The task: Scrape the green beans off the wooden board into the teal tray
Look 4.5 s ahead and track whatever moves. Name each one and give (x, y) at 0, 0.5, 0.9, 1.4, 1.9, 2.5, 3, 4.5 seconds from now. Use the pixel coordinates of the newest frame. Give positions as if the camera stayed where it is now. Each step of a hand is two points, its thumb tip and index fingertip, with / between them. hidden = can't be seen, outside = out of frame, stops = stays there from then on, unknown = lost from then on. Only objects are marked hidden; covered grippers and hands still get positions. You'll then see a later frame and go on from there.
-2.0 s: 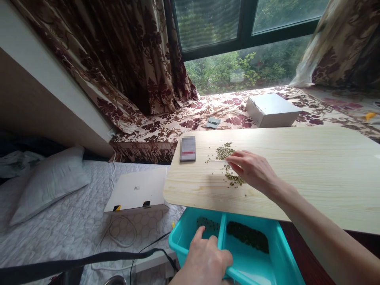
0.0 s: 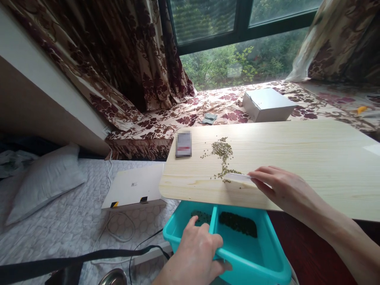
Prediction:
teal two-compartment tray: (223, 241) (211, 239) (210, 239) (211, 239) (211, 240) (211, 240) (211, 239) (198, 239)
white plastic scraper card: (239, 179) (253, 193) (245, 187) (239, 188) (250, 194) (238, 185) (228, 175) (230, 181)
left hand: (229, 271)/(215, 256) (214, 271)/(203, 260) (213, 270)/(202, 258) (213, 269)/(203, 259) (214, 270)/(203, 260) (215, 277)/(202, 261) (215, 274)/(202, 258) (199, 267)/(192, 261)
right hand: (255, 177)/(248, 182) (270, 191)/(262, 193) (261, 186)/(254, 189) (252, 185)/(249, 190) (263, 193)/(257, 197) (251, 186)/(243, 188) (239, 172)/(236, 178) (241, 176)/(238, 182)

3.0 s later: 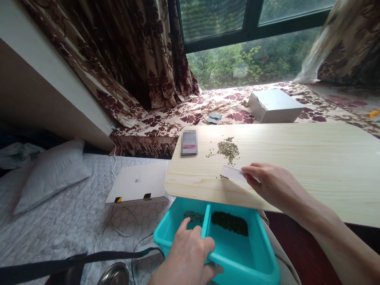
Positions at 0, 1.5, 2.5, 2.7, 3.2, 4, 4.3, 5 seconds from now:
teal two-compartment tray: (216, 239) (203, 238) (203, 238) (202, 238) (203, 239) (197, 239) (194, 238) (222, 241)
white plastic scraper card: (235, 176) (237, 181) (227, 183) (227, 185) (233, 198) (210, 180) (211, 184) (239, 183)
left hand: (220, 274)/(207, 257) (204, 265)/(197, 260) (204, 265)/(195, 259) (205, 266)/(196, 257) (205, 265)/(195, 256) (199, 266)/(190, 259) (197, 265)/(187, 259) (227, 281)/(215, 263)
right hand: (248, 173)/(243, 179) (249, 177)/(245, 183) (240, 179)/(234, 184) (241, 182)/(233, 186) (247, 191)/(240, 195) (223, 176)/(219, 182) (224, 179)/(221, 185) (247, 180)/(246, 185)

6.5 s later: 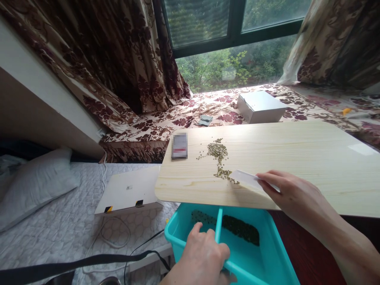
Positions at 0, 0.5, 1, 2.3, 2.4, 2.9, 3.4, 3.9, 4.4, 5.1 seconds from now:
teal two-compartment tray: (227, 244) (229, 245) (229, 246) (225, 237) (225, 237) (226, 242) stops
white plastic scraper card: (248, 180) (251, 181) (256, 184) (246, 185) (250, 186) (249, 184) (252, 189) (253, 190) (248, 189) (247, 187)
left hand: (231, 284)/(219, 263) outside/(222, 264) outside/(222, 265) (218, 260)/(218, 259) (227, 270)/(219, 261) (237, 284)/(221, 264) (236, 283)/(221, 264) (234, 280)/(221, 264) stops
right hand: (260, 177)/(254, 180) (265, 181)/(258, 182) (272, 182)/(264, 183) (264, 183)/(256, 188) (268, 185)/(259, 189) (266, 184)/(258, 188) (268, 187)/(262, 193) (269, 192)/(261, 196) (263, 186)/(257, 190) (262, 183)/(257, 187)

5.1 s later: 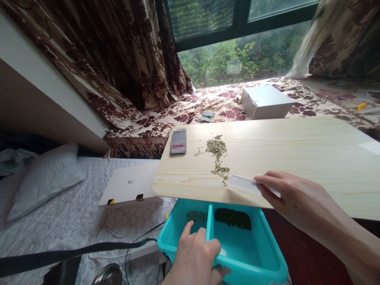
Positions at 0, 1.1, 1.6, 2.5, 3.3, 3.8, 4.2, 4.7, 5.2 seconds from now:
teal two-compartment tray: (218, 238) (217, 239) (216, 239) (214, 238) (223, 240) (212, 239) (207, 236) stops
white plastic scraper card: (244, 185) (239, 189) (237, 180) (237, 205) (240, 177) (244, 179) (239, 176) (245, 187) (242, 192)
left hand: (226, 275)/(214, 259) (223, 268)/(212, 256) (221, 269)/(211, 257) (220, 268)/(209, 256) (230, 277)/(216, 259) (218, 273)/(206, 259) (213, 269)/(201, 255) stops
right hand: (259, 182)/(254, 185) (255, 184)/(249, 188) (251, 176)/(246, 181) (253, 195)/(249, 203) (254, 175)/(248, 178) (259, 176)/(252, 178) (253, 172)/(248, 176) (259, 183)/(254, 188) (259, 187)/(252, 191)

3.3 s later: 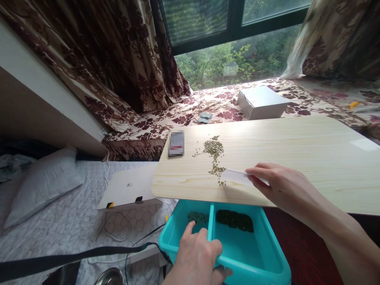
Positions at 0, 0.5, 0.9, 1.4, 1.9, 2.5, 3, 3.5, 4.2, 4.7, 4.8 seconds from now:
teal two-compartment tray: (221, 240) (211, 239) (206, 236) stops
white plastic scraper card: (236, 177) (240, 179) (235, 175) (241, 186) (238, 191) (236, 207) (239, 186) (234, 183) (236, 177) (230, 181) (230, 179)
left hand: (228, 276)/(214, 258) (217, 273)/(205, 259) (212, 269)/(200, 255) (214, 267)/(201, 256) (213, 268)/(201, 257) (212, 269)/(202, 256) (214, 270)/(203, 257) (213, 267)/(202, 257) stops
right hand: (250, 174)/(244, 177) (254, 175)/(248, 177) (249, 171)/(244, 176) (254, 181)/(250, 187) (254, 185)/(248, 190) (248, 193)/(245, 202) (253, 181)/(247, 185) (246, 178)/(241, 182) (247, 173)/(243, 176) (243, 177)/(239, 181) (242, 176)/(238, 180)

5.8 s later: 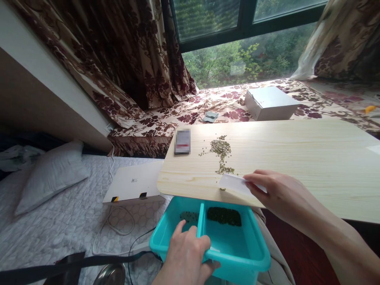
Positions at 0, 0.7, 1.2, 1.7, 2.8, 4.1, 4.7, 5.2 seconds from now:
teal two-compartment tray: (209, 236) (201, 234) (237, 236) (243, 236) (244, 241) (214, 236) stops
white plastic scraper card: (233, 184) (225, 186) (265, 176) (255, 172) (252, 174) (248, 186) (252, 193) (240, 192)
left hand: (213, 263)/(204, 255) (204, 260)/(198, 252) (247, 282)/(231, 258) (232, 250)/(233, 256) outside/(237, 261) (217, 266)/(207, 253) (216, 266)/(207, 253) (214, 263)/(205, 251)
right hand: (249, 181)/(242, 185) (238, 182)/(233, 188) (274, 168)/(269, 172) (261, 160)/(259, 168) (260, 166)/(255, 171) (262, 180)/(255, 183) (265, 185)/(256, 187) (251, 186)/(245, 191)

